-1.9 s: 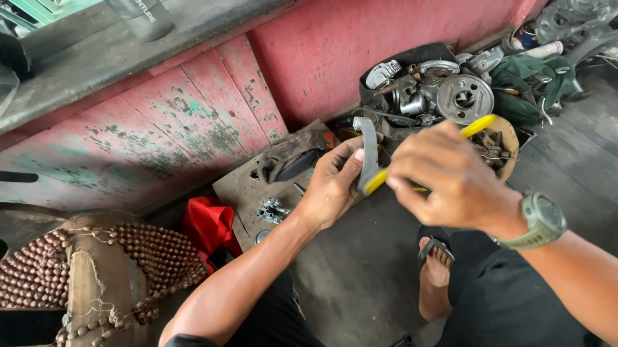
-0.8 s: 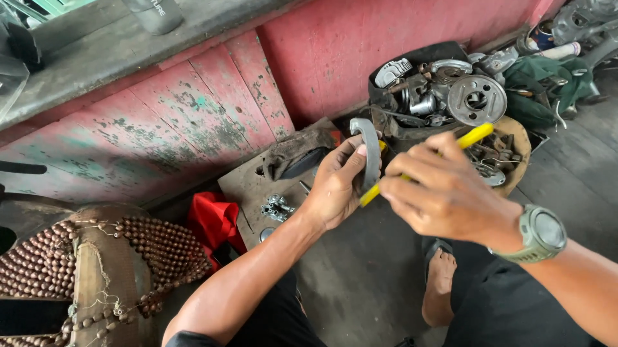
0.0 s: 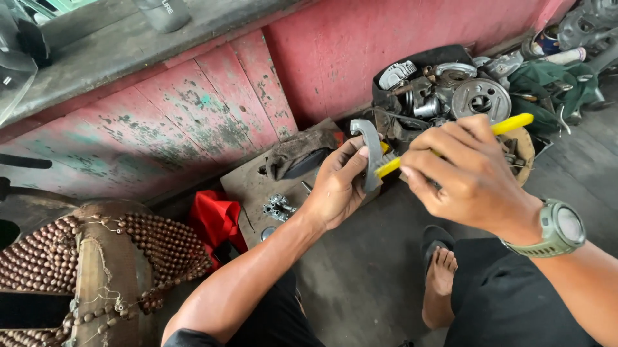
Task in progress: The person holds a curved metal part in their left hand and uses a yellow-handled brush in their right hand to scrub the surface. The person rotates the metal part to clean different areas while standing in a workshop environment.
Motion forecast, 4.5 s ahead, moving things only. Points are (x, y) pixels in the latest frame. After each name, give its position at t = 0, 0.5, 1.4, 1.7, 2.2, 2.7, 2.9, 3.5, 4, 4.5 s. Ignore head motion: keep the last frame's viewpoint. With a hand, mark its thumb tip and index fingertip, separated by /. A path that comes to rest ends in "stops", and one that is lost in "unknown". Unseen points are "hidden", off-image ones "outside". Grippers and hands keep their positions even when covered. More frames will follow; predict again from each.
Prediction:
yellow-handled brush: (452, 146) (439, 161) (446, 144) (431, 155) (456, 142) (426, 161) (449, 142) (433, 155) (447, 146) (427, 166)
right hand: (404, 158)/(410, 167) (394, 178)/(405, 187) (396, 158)/(403, 169) (386, 173)/(393, 182) (405, 150)/(411, 164) (384, 180)/(385, 185) (403, 153)/(405, 163) (388, 172)/(395, 181) (398, 162)/(405, 172) (387, 184)/(387, 189)

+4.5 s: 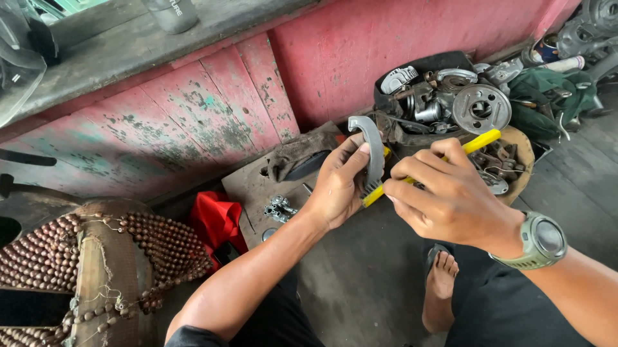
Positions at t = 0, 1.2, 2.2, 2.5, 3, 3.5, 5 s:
yellow-handled brush: (431, 168) (436, 166) (449, 157) (450, 155) (449, 155) (438, 168) (446, 157)
right hand: (391, 185)/(391, 190) (393, 184)/(395, 190) (400, 170)/(406, 179) (404, 166)/(408, 175) (403, 166)/(406, 174) (394, 184)/(395, 190) (401, 168)/(405, 175)

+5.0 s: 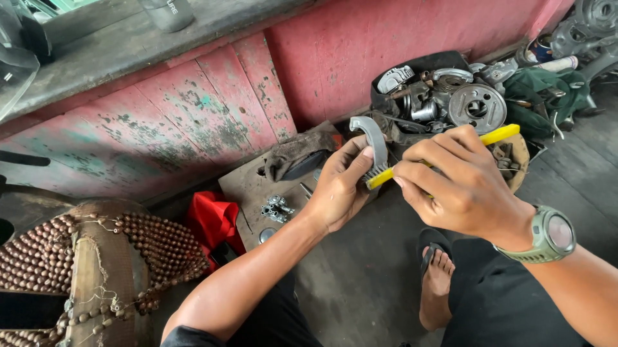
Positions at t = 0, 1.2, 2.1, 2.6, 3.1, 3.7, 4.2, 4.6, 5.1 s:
curved grey metal part: (379, 148) (377, 148) (368, 144) stops
yellow-handled brush: (442, 156) (445, 156) (428, 165) (434, 159) (441, 153) (428, 164) (434, 159) (433, 169) (435, 171)
left hand: (372, 147)/(387, 144) (370, 150)/(382, 148) (360, 146)/(374, 139) (362, 151)/(374, 139) (367, 154)/(379, 144) (361, 147)/(372, 133) (364, 152)/(374, 139) stops
right hand: (398, 167)/(402, 174) (399, 167)/(403, 173) (385, 182)/(388, 183) (388, 172)/(394, 178) (400, 164)/(403, 168) (384, 178)/(390, 181) (389, 172)/(395, 173) (389, 182)/(399, 185) (388, 180)/(406, 186)

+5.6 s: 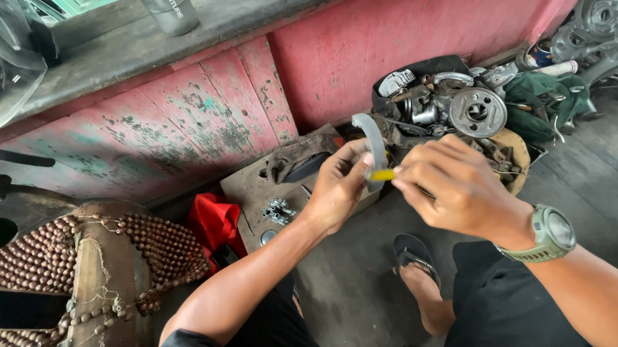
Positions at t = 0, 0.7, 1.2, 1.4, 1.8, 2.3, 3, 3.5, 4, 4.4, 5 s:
curved grey metal part: (377, 145) (369, 141) (377, 145) (372, 142) (374, 139) (374, 140) (379, 141) (371, 139) (370, 138) (363, 135) (370, 138)
yellow-handled brush: (425, 176) (419, 189) (419, 190) (418, 190) (417, 191) (421, 191) (423, 185) (419, 191) (413, 188) stops
left hand: (371, 156)/(382, 149) (362, 151)/(371, 136) (374, 157)/(383, 151) (369, 154)/(377, 141) (370, 152)/(378, 142) (370, 153)/(379, 142) (374, 153)/(383, 146) (367, 150)/(376, 139) (366, 153)/(375, 141) (361, 150)/(370, 138) (370, 155)/(378, 149)
right hand: (394, 177)/(408, 184) (389, 185)/(409, 190) (392, 185)/(411, 190) (391, 184)/(412, 190) (392, 185)/(411, 191) (392, 182)/(415, 191) (396, 178)/(418, 183) (391, 185)/(413, 190) (386, 181)/(408, 186) (382, 180)/(404, 185) (389, 184)/(412, 188)

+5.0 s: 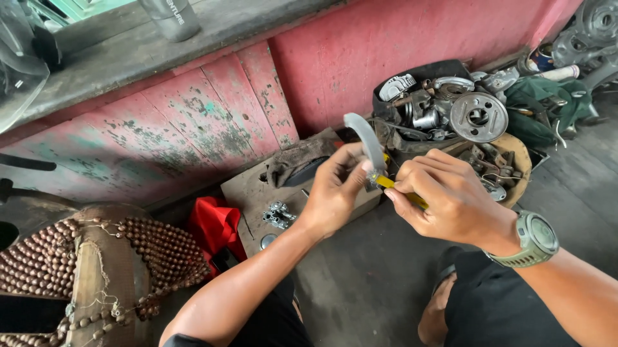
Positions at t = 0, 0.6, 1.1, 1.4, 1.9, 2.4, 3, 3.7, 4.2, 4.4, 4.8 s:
curved grey metal part: (370, 145) (370, 143) (371, 142) (375, 146) (359, 148) (354, 143) (362, 152) (357, 149) (369, 157) (360, 151) (358, 149)
yellow-handled brush: (412, 197) (413, 192) (414, 191) (419, 188) (418, 188) (415, 190) (418, 184) (420, 182) stops
left hand: (370, 162)/(378, 155) (370, 163)/(376, 149) (371, 167)/(378, 152) (377, 172)/(386, 157) (357, 158)/(365, 144) (348, 154)/(362, 143) (367, 164)/(374, 160) (362, 160)/(369, 151) (377, 176)/(385, 154) (369, 168)/(377, 149) (364, 163)/(374, 150)
right hand: (389, 191)/(412, 196) (391, 181)/(404, 189) (394, 179)/(408, 189) (394, 176)/(407, 183) (399, 179)/(406, 182) (397, 179)/(398, 184) (396, 175)/(395, 172) (398, 176)/(398, 178) stops

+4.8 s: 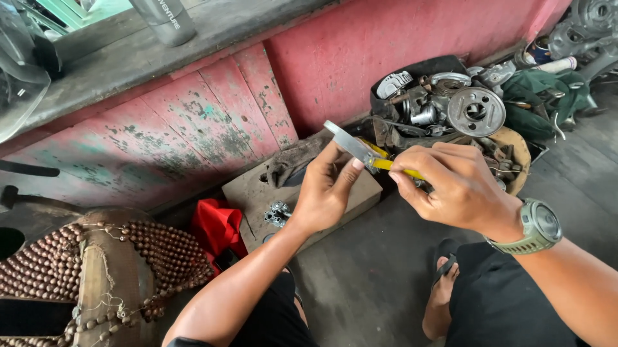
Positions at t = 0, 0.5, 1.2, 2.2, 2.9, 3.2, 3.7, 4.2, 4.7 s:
curved grey metal part: (353, 146) (361, 148) (362, 148) (376, 161) (369, 157) (360, 151) (368, 157) (366, 157) (362, 153)
left hand: (359, 159)/(369, 146) (368, 163)/(375, 155) (367, 162)/(374, 153) (383, 178)/(388, 170) (375, 173)/(377, 169) (365, 163)/(370, 160) (375, 173)/(378, 167) (373, 172)/(376, 166) (367, 167)/(370, 163)

